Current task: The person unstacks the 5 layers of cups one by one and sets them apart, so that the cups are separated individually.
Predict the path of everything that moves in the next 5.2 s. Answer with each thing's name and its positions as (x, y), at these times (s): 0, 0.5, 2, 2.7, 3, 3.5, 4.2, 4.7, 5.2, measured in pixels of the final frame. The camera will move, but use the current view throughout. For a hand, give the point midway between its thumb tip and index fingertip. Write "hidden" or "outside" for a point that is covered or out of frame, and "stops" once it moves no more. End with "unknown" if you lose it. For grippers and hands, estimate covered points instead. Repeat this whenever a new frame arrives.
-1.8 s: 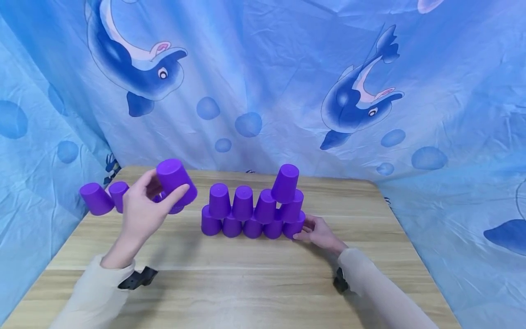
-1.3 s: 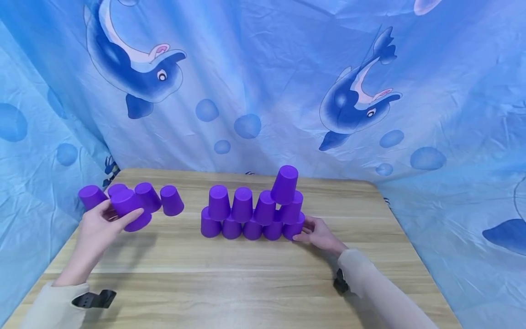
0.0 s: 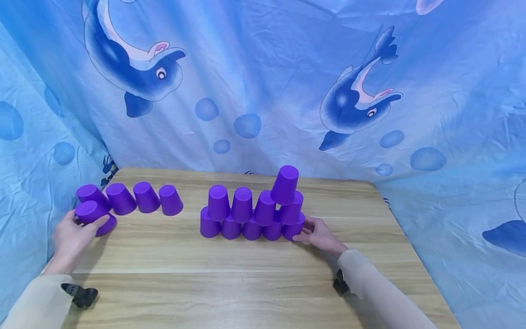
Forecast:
purple plastic cup: (95, 218) (92, 216) (84, 216) stops
purple plastic cup: (285, 185) (285, 185) (285, 185) (285, 185) (285, 185) (285, 185) (284, 182) (257, 177) (205, 182)
left hand: (83, 216) (81, 215) (75, 195) (198, 180) (247, 179) (281, 182) (285, 179) (258, 174) (204, 179)

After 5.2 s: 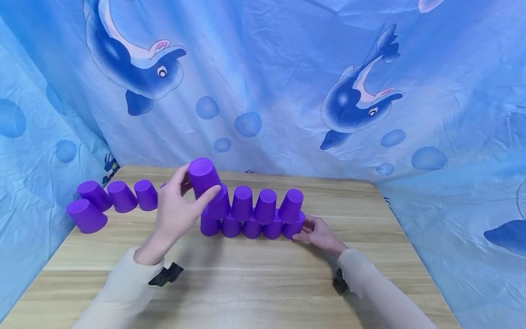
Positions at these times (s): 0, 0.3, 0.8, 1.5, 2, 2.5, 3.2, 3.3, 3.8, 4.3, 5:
purple plastic cup: (205, 180) (185, 189) (158, 203) (121, 221) (108, 223) (112, 219) (115, 216) stops
left hand: (204, 177) (183, 186) (154, 199) (110, 216) (97, 220) (100, 218) (103, 214) (102, 213) (100, 194) (176, 192) (215, 197)

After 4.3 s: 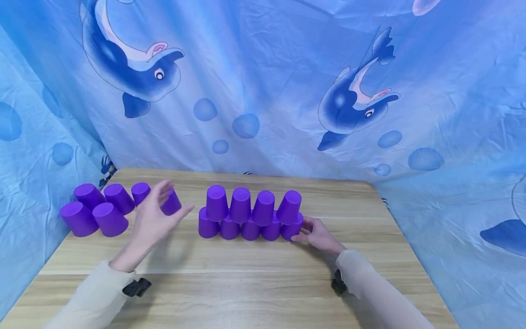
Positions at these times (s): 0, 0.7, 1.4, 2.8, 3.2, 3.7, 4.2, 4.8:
purple plastic cup: (217, 203) (217, 202) (196, 201) (149, 219) (142, 219) stops
left hand: (173, 194) (213, 199) (190, 199) (137, 216) (130, 217) (126, 212) (151, 195) (227, 199)

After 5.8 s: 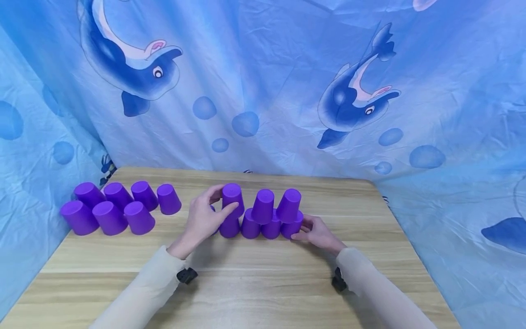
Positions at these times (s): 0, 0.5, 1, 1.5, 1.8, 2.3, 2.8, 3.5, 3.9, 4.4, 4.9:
purple plastic cup: (233, 200) (202, 196) (176, 200) (169, 213) (166, 216) stops
purple plastic cup: (263, 207) (263, 207) (263, 207) (263, 207) (263, 207) (263, 207) (263, 207) (263, 207) (263, 207) (261, 203) (227, 198)
left hand: (227, 197) (193, 192) (166, 196) (157, 206) (155, 210) (151, 212) (153, 206) (231, 201) (254, 201) (260, 200) (226, 195)

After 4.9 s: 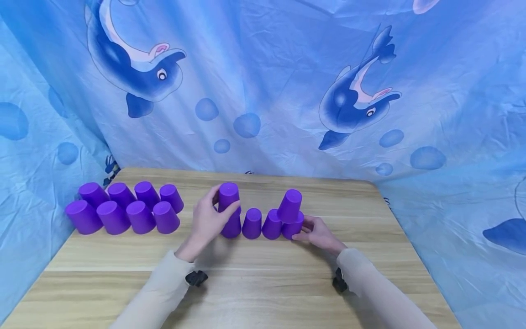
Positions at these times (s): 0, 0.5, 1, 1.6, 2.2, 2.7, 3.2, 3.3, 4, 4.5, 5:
purple plastic cup: (229, 198) (184, 196) (113, 199) (68, 218) (75, 236) (69, 239) stops
left hand: (228, 195) (179, 190) (107, 191) (63, 210) (65, 227) (56, 233) (56, 215) (62, 211) (188, 198) (273, 202) (290, 202)

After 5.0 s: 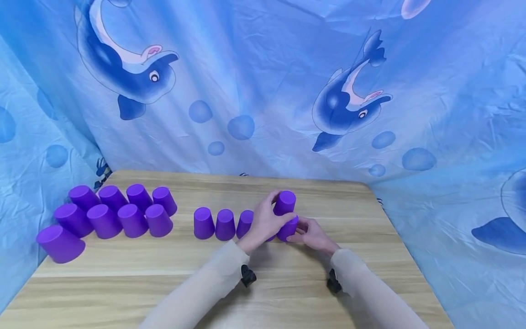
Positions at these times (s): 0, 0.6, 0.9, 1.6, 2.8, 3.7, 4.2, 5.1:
purple plastic cup: (284, 205) (268, 200) (239, 195) (180, 198) (80, 224) (87, 246) stops
left hand: (284, 203) (267, 195) (237, 189) (171, 191) (72, 216) (74, 238) (76, 234) (157, 214)

